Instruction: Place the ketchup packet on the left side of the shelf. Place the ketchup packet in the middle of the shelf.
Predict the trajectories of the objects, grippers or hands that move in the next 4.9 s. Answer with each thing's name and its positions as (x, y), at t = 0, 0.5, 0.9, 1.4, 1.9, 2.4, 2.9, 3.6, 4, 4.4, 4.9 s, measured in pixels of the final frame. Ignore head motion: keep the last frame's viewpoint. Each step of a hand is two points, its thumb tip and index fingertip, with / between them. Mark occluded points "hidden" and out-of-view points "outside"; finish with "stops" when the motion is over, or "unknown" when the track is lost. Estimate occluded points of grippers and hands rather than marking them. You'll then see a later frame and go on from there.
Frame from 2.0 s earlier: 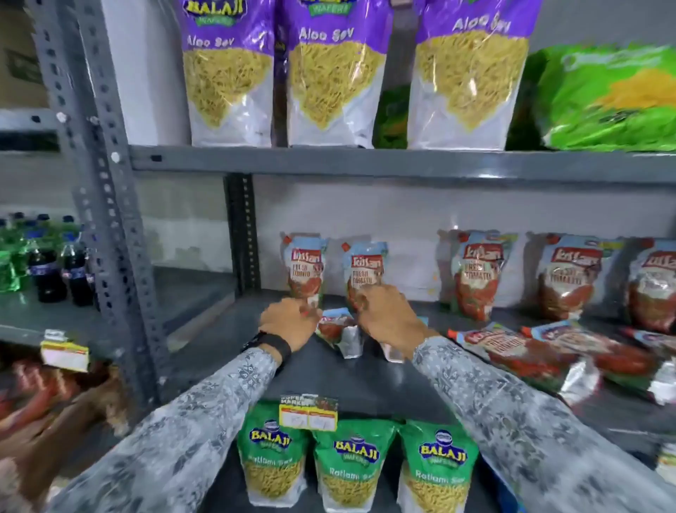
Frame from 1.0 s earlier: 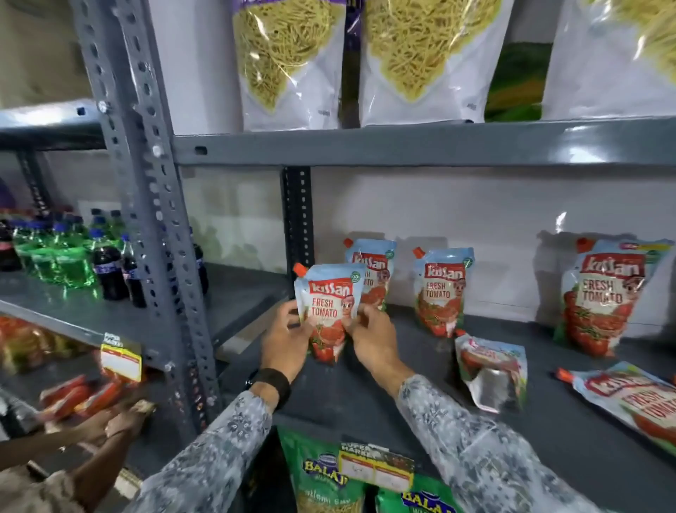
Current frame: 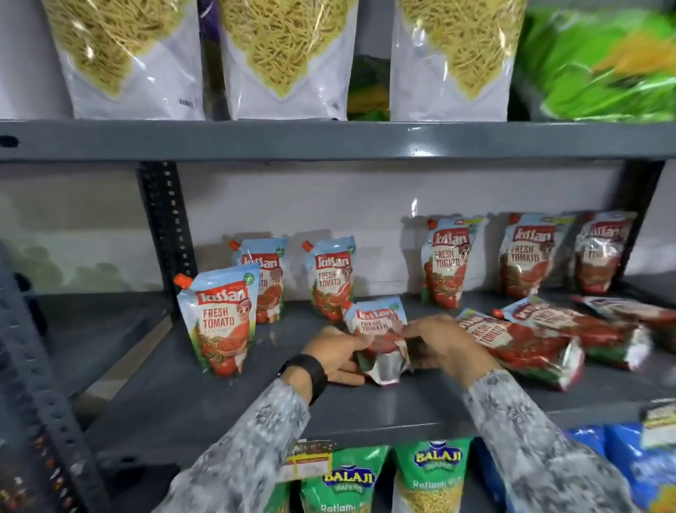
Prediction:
small Kissan ketchup pouch: (380, 338) (325, 317) (323, 317) (308, 321) stops
large Kissan ketchup pouch: (520, 348) (520, 348) (520, 348) (520, 348) (515, 342) (476, 299) (468, 300) stops
large Kissan ketchup pouch: (579, 329) (579, 329) (579, 329) (579, 329) (579, 329) (579, 329) (579, 329) (564, 331) (575, 281) (575, 295) (581, 294)
large Kissan ketchup pouch: (634, 314) (634, 314) (634, 314) (634, 314) (634, 314) (634, 314) (634, 314) (634, 314) (634, 314) (634, 314) (627, 329)
left hand: (374, 340)/(369, 344) (316, 343)/(303, 328) (314, 350)/(300, 331) (490, 349)/(458, 341) (514, 341)/(485, 319) (462, 314)/(454, 291) (445, 314)/(424, 298) (575, 329)/(557, 332) (589, 283)/(561, 275) (576, 307)/(552, 296) (667, 296)/(642, 317)
right hand: (390, 334)/(395, 336) (341, 332)/(349, 315) (344, 341)/(354, 325) (522, 310)/(521, 312) (511, 320)/(512, 326) (488, 309)/(491, 289) (508, 313)/(510, 298) (590, 324)/(585, 324) (609, 281)/(608, 276) (605, 302)/(603, 290) (672, 312)/(672, 315)

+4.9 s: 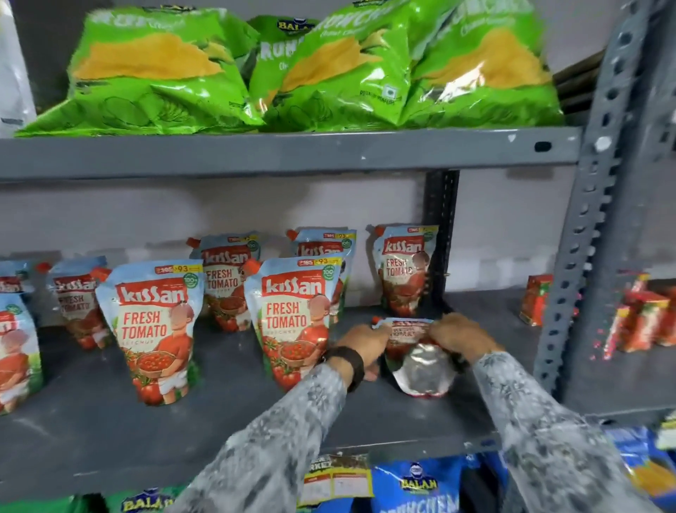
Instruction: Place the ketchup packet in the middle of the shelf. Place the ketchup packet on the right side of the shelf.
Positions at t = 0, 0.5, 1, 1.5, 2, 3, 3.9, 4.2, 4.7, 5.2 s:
large Kissan ketchup pouch: (153, 330) (153, 330) (153, 330) (153, 330) (153, 330) (153, 330) (155, 329) (167, 331) (208, 332) (210, 329)
large Kissan ketchup pouch: (294, 320) (294, 320) (294, 320) (294, 320) (294, 320) (331, 322) (338, 325) stops
large Kissan ketchup pouch: (415, 354) (417, 296) (411, 307) (433, 310) (445, 316) stops
left hand: (394, 323)/(385, 344) (415, 317)/(408, 303) (413, 346)/(399, 309) (434, 353)/(421, 316) (279, 367)/(258, 340) (322, 365)/(314, 329) (143, 375)/(119, 327) (156, 379)/(152, 340) (197, 380)/(192, 340) (198, 379)/(196, 340)
right hand: (424, 338)/(435, 340) (435, 306)/(446, 281) (426, 333)/(432, 310) (453, 336)/(461, 314) (337, 370)/(355, 327) (341, 369)/(347, 332) (141, 389)/(199, 336) (176, 387)/(200, 345) (218, 383)/(236, 342) (219, 384)/(242, 341)

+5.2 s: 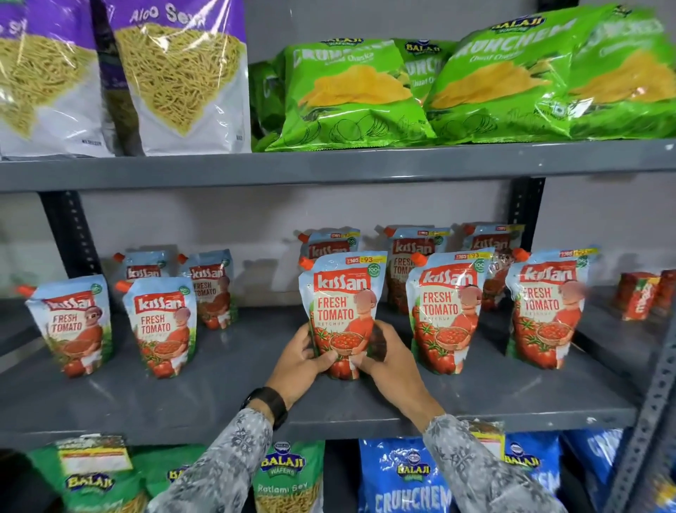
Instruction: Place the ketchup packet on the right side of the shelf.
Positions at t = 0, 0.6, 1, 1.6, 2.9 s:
small Kissan ketchup pouch: (72, 326) (72, 326) (72, 326) (72, 326) (99, 332)
small Kissan ketchup pouch: (162, 326) (162, 326) (174, 325) (187, 327) (187, 327)
left hand: (336, 355)/(327, 323) (138, 348)/(118, 332) (152, 358)/(155, 333) (126, 358)/(131, 336) (76, 363)/(74, 336)
right hand: (353, 360)/(366, 325) (211, 372)/(216, 353) (165, 365)/(190, 332) (176, 361)/(209, 339) (98, 369)/(116, 344)

